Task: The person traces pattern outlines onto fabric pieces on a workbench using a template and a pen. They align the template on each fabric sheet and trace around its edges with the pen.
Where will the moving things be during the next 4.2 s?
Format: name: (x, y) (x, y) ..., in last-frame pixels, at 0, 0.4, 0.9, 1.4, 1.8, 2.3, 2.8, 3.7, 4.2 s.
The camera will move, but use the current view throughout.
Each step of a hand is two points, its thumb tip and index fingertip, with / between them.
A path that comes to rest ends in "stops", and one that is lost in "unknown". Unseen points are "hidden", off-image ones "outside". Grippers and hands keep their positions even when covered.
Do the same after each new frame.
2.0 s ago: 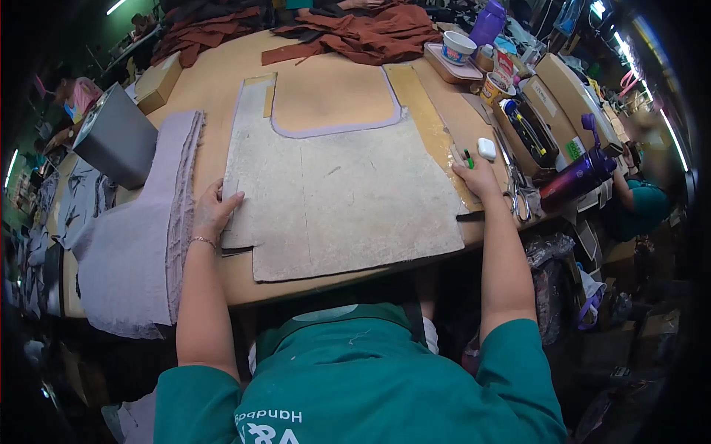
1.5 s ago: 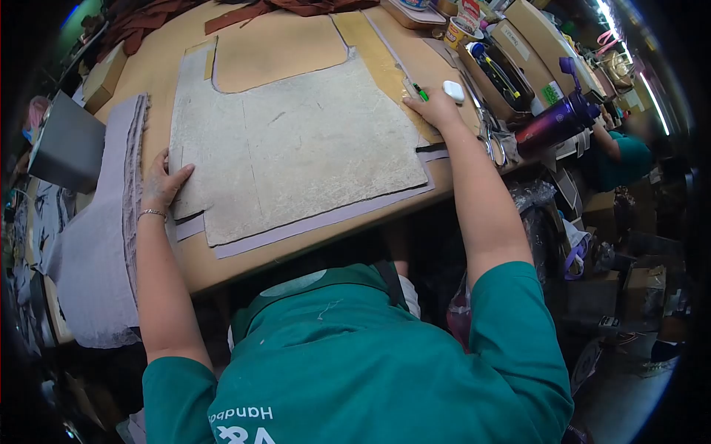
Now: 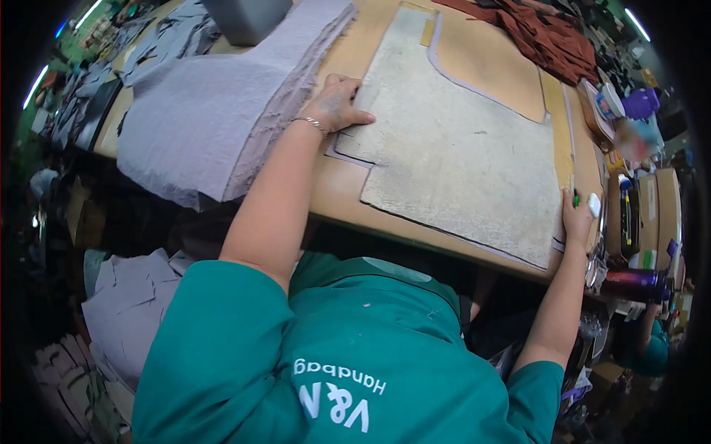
U-shaped cardboard template: (461, 147) (481, 153) (488, 153) (479, 147) (464, 141) (465, 149) (474, 165) (480, 151) (482, 147)
green pen: (575, 199) (572, 196) (577, 204) (580, 205) (565, 206) (568, 215) (576, 223) (573, 197) (572, 200)
left hand: (371, 120)/(360, 85) (363, 119)/(354, 88) (362, 125)/(344, 105) (369, 120)/(352, 107) (339, 111)/(323, 87) (339, 121)/(323, 99) (355, 137)/(339, 110) (365, 118)/(345, 91) (364, 119)/(342, 90)
right hand: (566, 190)/(576, 190) (565, 192)/(574, 193) (561, 211)/(573, 212) (561, 209)/(572, 209) (548, 211)/(562, 213) (551, 213)/(562, 217) (562, 222)/(569, 226) (559, 196)/(574, 186) (558, 202)/(572, 199)

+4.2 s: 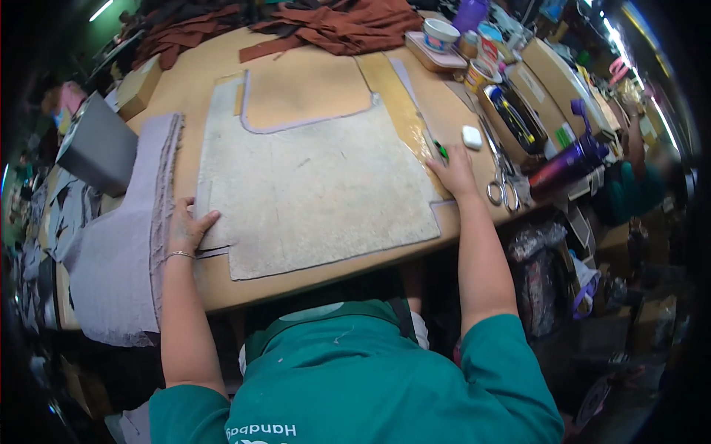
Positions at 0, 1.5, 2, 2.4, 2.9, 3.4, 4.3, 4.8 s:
U-shaped cardboard template: (315, 173) (306, 190) (307, 189) (304, 199) (311, 191) (323, 175) (321, 174) (314, 174)
green pen: (441, 150) (409, 64) (415, 64) (482, 237) (451, 257) (469, 204) (452, 159) (456, 159)
left hand: (215, 216)/(192, 201) (210, 220)/(186, 201) (208, 219)/(186, 202) (203, 219)/(187, 202) (196, 234)/(188, 220) (199, 218)/(184, 204) (216, 217)/(201, 205) (217, 216)/(200, 203)
right hand: (427, 162)/(441, 149) (400, 72)/(405, 68) (402, 69)/(408, 69) (467, 233)/(472, 237) (428, 251)/(437, 259) (457, 204)/(468, 202) (441, 166)/(447, 163) (443, 166)/(449, 161)

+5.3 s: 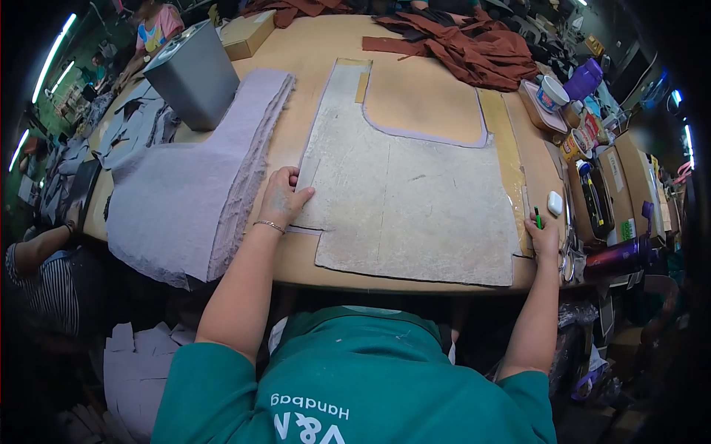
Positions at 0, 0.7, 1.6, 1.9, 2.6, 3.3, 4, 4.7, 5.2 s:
green pen: (538, 219) (538, 217) (534, 216) (534, 219) (533, 220) (534, 219) (506, 215) (322, 212) (336, 212)
left hand: (310, 190)/(295, 172) (309, 191)/(292, 172) (311, 188)/(297, 173) (310, 189)/(298, 174) (311, 188)/(297, 173) (311, 188)/(298, 173) (295, 199)/(297, 158) (286, 211)/(295, 166) (289, 212)/(298, 165)
right hand: (527, 221)/(531, 216) (525, 220)/(532, 215) (525, 217)/(530, 217) (526, 217)/(530, 218) (527, 218)/(531, 217) (525, 218)/(530, 217) (510, 205)/(497, 201) (309, 213)/(318, 213) (321, 213)/(329, 213)

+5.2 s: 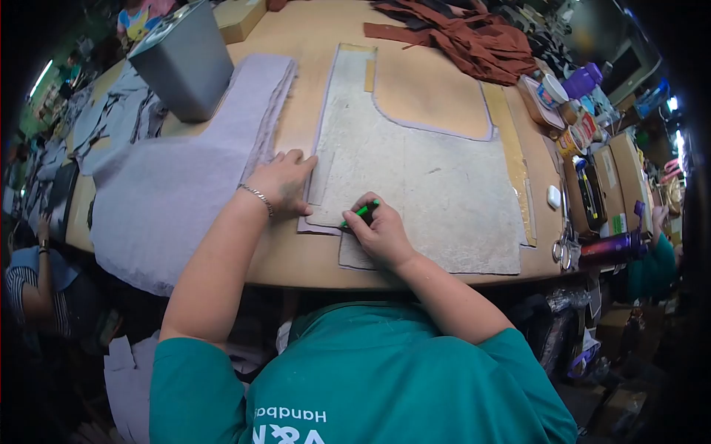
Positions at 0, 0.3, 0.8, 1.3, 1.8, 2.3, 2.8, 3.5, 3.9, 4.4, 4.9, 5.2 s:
green pen: (361, 212) (516, 216) (547, 239) (539, 235) (561, 269) (528, 268) (532, 268) (315, 164) (297, 182) (335, 60) (353, 29) (295, 167)
left hand: (305, 212)/(312, 160) (323, 206)/(333, 156) (506, 266)/(515, 250) (506, 265)/(516, 248) (476, 203)/(478, 184) (369, 186)/(355, 152) (371, 187)/(371, 154) (398, 172)/(393, 141) (394, 171)/(387, 140) (403, 172)/(390, 139) (401, 171)/(390, 140) (400, 162)/(389, 139)
right hand: (345, 213)/(353, 213) (514, 207)/(511, 211) (542, 232)/(542, 236) (536, 234)/(537, 236) (563, 261)/(562, 258) (512, 274)/(519, 258) (519, 274)/(521, 259) (308, 178)/(311, 167) (294, 204)/(297, 194) (329, 72)/(331, 67) (344, 30)/(349, 29) (292, 183)/(293, 174)

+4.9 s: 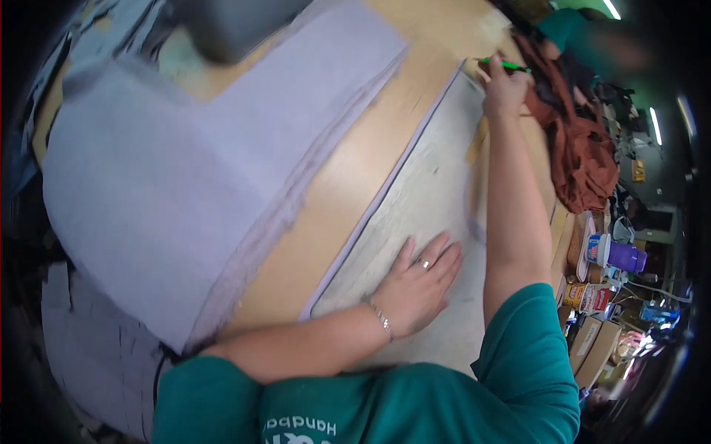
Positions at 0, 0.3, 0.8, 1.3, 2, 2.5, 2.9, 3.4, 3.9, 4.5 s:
green pen: (502, 64) (334, 257) (349, 252) (488, 65) (525, 104) (497, 184) (519, 115) (534, 279) (572, 206) (572, 210)
left hand: (445, 302)/(458, 259) (451, 291)/(456, 249) (448, 298)/(454, 253) (449, 308)/(461, 260) (488, 129)/(490, 112) (485, 128)/(490, 111) (485, 126)/(489, 109) (494, 134)/(490, 112) (492, 133)/(489, 112) (487, 132)/(487, 110)
right hand: (491, 56)/(496, 58) (320, 280)/(327, 264) (334, 273)/(339, 258) (472, 63)/(481, 64) (518, 98)/(520, 102) (486, 180)/(494, 179) (509, 112)/(514, 114) (525, 273)/(529, 272) (565, 202)/(567, 202) (572, 205)/(571, 207)

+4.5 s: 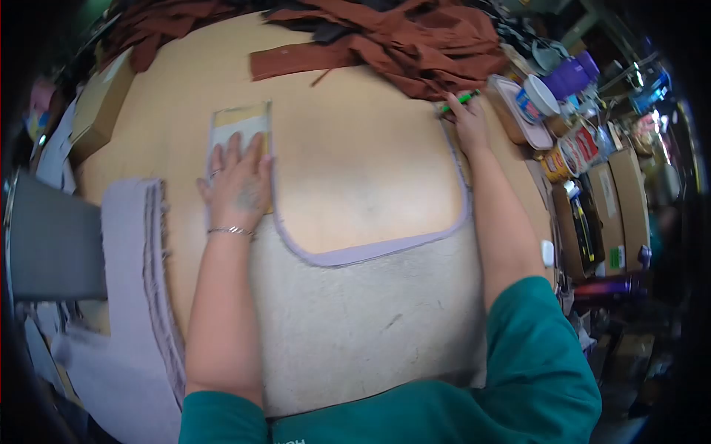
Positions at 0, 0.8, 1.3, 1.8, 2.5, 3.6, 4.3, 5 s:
green pen: (459, 101) (276, 122) (432, 239) (299, 222) (487, 206) (453, 87) (455, 77) (485, 99)
left hand: (265, 160)/(254, 138) (256, 160)/(253, 138) (259, 159)/(256, 138) (260, 157)/(256, 137) (261, 156)/(255, 136) (488, 311)/(493, 268) (474, 154)/(462, 126) unknown
right hand: (452, 97)/(456, 99) (262, 131)/(273, 127) (410, 246)/(418, 240) (289, 243)/(299, 230) (477, 209)/(479, 208) (442, 89)/(445, 88) (443, 81)/(446, 80) (479, 94)/(481, 98)

